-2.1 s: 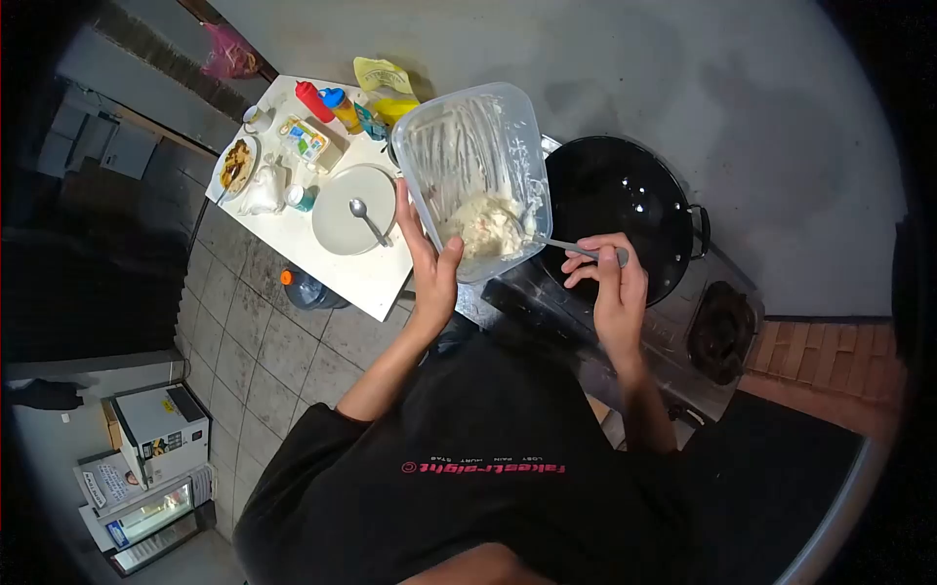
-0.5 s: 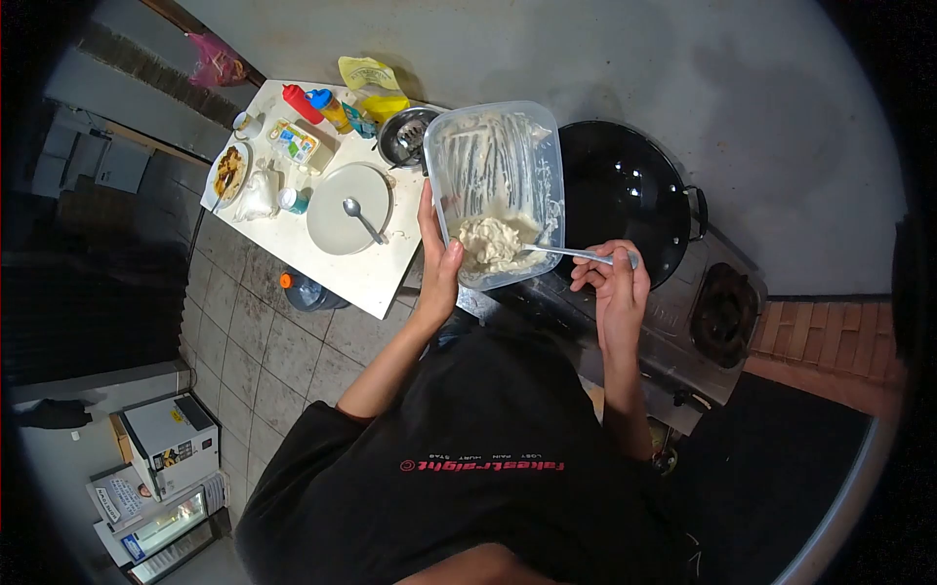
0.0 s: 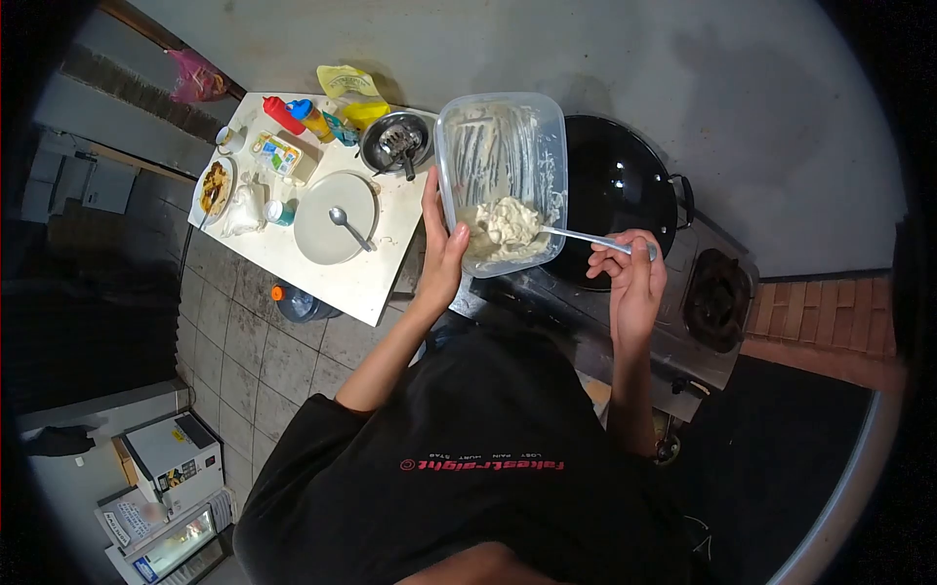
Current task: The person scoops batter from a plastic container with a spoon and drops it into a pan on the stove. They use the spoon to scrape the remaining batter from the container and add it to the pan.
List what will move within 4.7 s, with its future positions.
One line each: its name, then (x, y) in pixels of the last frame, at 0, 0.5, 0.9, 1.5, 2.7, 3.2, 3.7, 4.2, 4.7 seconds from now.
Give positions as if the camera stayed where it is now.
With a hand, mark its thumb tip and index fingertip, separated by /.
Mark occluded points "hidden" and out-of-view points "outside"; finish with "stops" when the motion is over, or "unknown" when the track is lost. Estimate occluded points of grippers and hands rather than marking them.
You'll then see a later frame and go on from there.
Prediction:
clear plastic batter container: (501, 183) (527, 174) (541, 175) (542, 185) (537, 194) (537, 195) (539, 195) (540, 195) (521, 189)
long metal spoon: (568, 234) (596, 220) (607, 217) hidden (614, 228) stops
left hand: (468, 226)/(432, 169) (490, 213)/(460, 154) (506, 210)/(472, 151) (508, 221)/(471, 159) (503, 231)/(469, 167) stops
right hand: (646, 238)/(619, 239) (681, 236)/(652, 232) (689, 232)/(661, 228) unknown

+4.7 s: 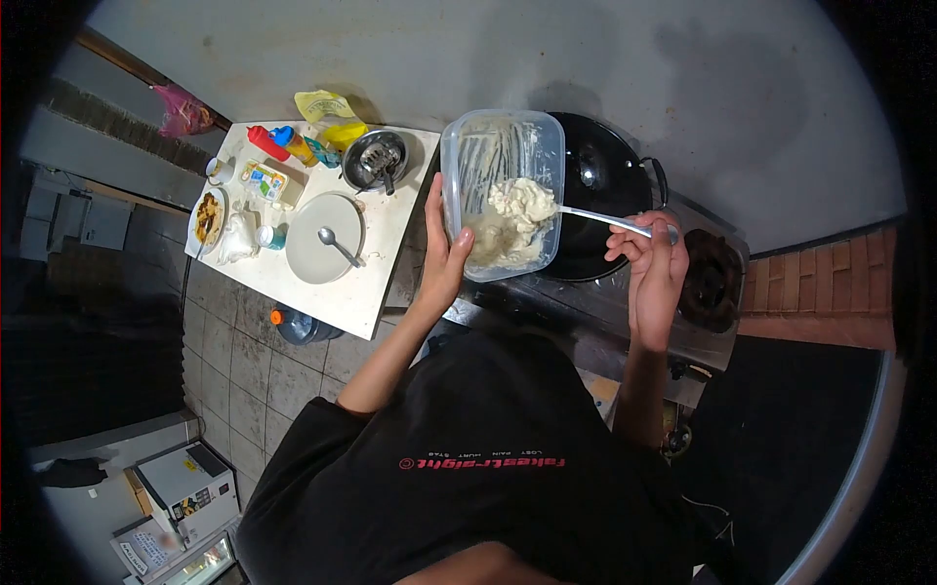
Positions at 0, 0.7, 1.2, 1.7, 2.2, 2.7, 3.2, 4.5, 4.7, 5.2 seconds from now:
clear plastic batter container: (485, 188) (462, 184) (439, 185) (417, 187) (416, 187) (414, 187) (413, 188) (403, 182) (401, 186) (420, 188)
long metal spoon: (581, 212) (610, 214) (618, 217) (614, 222) (615, 218) (625, 216) (619, 209) (601, 235) (598, 238) (604, 248)
right hand: (665, 220)/(637, 220) (693, 231)/(671, 225) (667, 207)/(651, 210) (654, 202)/(641, 209) (650, 190)/(638, 202) (646, 181)/(644, 194) (629, 184)/(629, 192) (614, 261)/(609, 247) (615, 272)/(605, 252) (620, 279)/(613, 264)

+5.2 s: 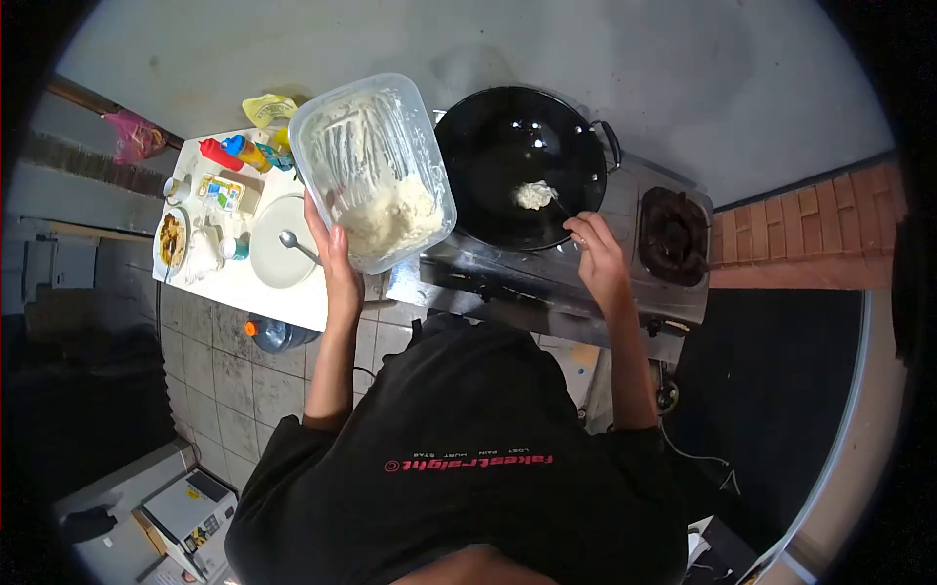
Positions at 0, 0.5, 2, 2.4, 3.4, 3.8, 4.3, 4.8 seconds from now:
clear plastic batter container: (372, 173) (396, 161) (466, 100) (502, 106) (497, 104) (492, 102) (489, 102) (483, 99)
long metal spoon: (562, 209) (570, 207) (625, 178) (547, 153) (496, 171) (519, 157) (524, 159) (500, 185)
left hand: (335, 225)/(314, 188) (359, 215)/(334, 177) (444, 137)/(399, 85) (453, 139)/(426, 87) (431, 134)/(432, 77) (433, 141)/(421, 81) (437, 147)/(419, 101) (429, 145)/(416, 85)
right hand: (582, 239)/(572, 224) (588, 238)/(579, 223) (703, 227)/(677, 214) (544, 209)/(552, 183) (520, 237)/(511, 214) (544, 212)/(538, 183) (536, 207)/(539, 175) (527, 257)/(516, 220)

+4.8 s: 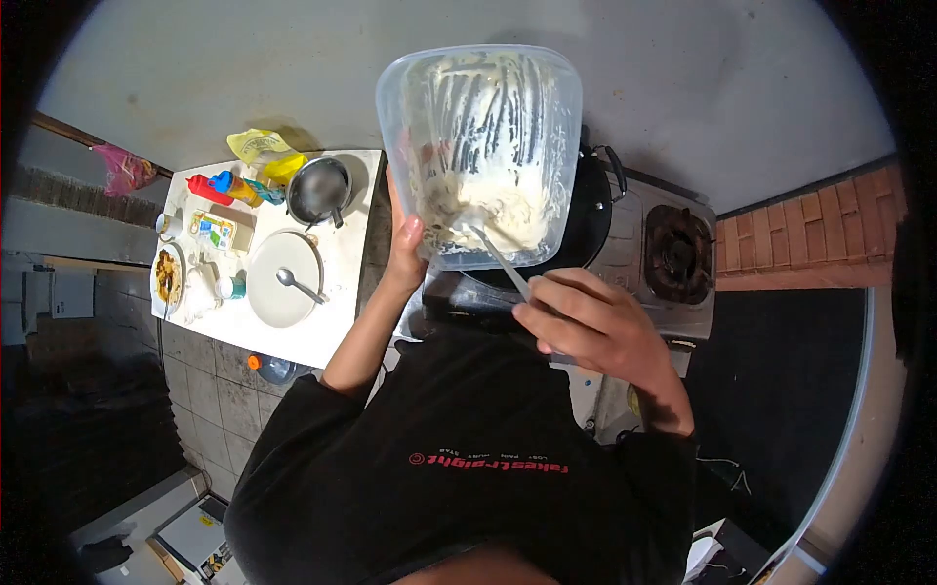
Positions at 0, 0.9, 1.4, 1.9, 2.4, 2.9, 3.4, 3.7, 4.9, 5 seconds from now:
clear plastic batter container: (480, 154) (513, 162) (515, 165) (502, 165) (501, 167) (496, 151) (487, 145) (485, 145) (477, 146) (477, 146)
long metal spoon: (504, 263) (539, 242) (584, 231) (559, 247) (551, 239) (557, 207) (565, 180) (564, 171) (564, 164) (564, 163)
left hand: (423, 221)/(404, 135) (454, 224)/(425, 141) (473, 237)/(417, 146) (473, 229)/(409, 151) (484, 232)/(422, 160) (470, 200)/(417, 135) (462, 187)/(413, 133) unknown
right hand: (535, 336)/(523, 310) (562, 297)/(554, 273) (603, 287)/(599, 267) (602, 275)/(585, 272) (601, 237)/(578, 244) (621, 207)/(599, 211) (637, 179)/(612, 185) (637, 168)/(613, 173) (642, 162)/(616, 166) (643, 161)/(617, 165)

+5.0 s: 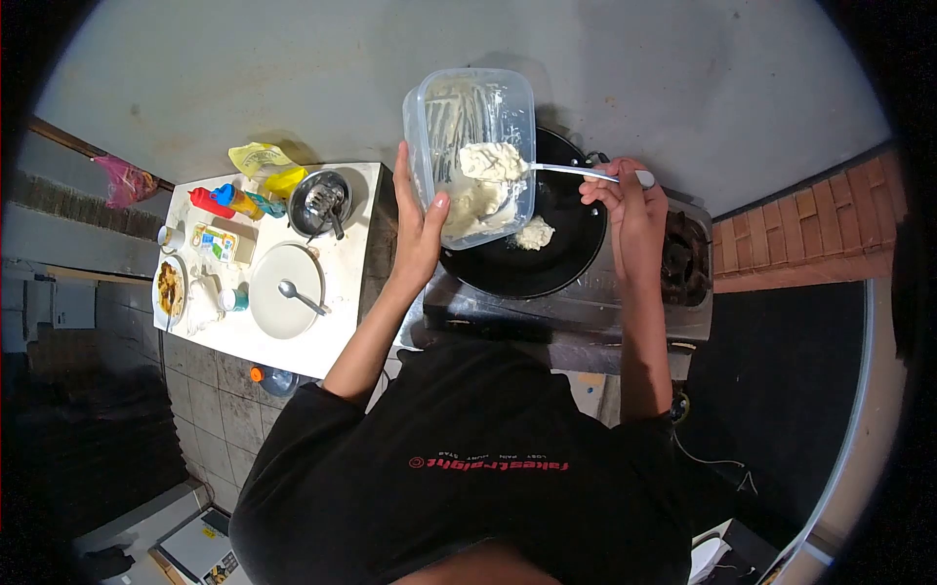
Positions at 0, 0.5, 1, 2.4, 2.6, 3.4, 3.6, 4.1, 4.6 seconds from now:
right hand: (630, 163)/(605, 168) (634, 152)/(609, 159) (636, 149)/(610, 157) (638, 147)/(613, 155) stops

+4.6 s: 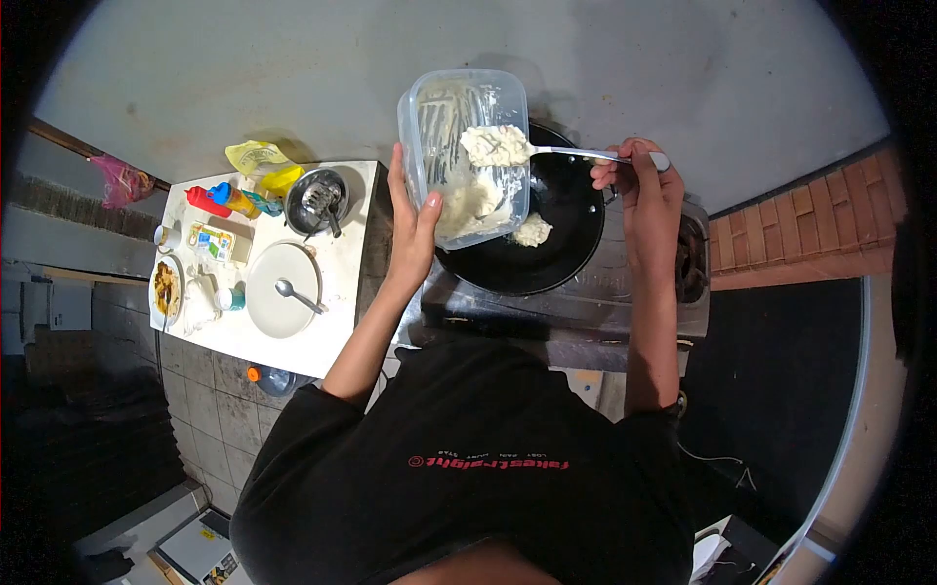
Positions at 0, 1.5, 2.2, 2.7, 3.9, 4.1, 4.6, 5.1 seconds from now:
clear plastic batter container: hidden hidden (438, 146) (352, 142) (366, 142) stops
long metal spoon: (564, 151) (563, 150) (565, 158) (561, 169) (529, 166) (525, 175) stops
right hand: (643, 142)/(618, 149) (641, 143)/(616, 149) (635, 146)/(611, 153) (603, 148)/(591, 157) (540, 155)/(534, 157) (534, 170)/(528, 170) (547, 185)/(535, 180) (554, 189)/(541, 182)

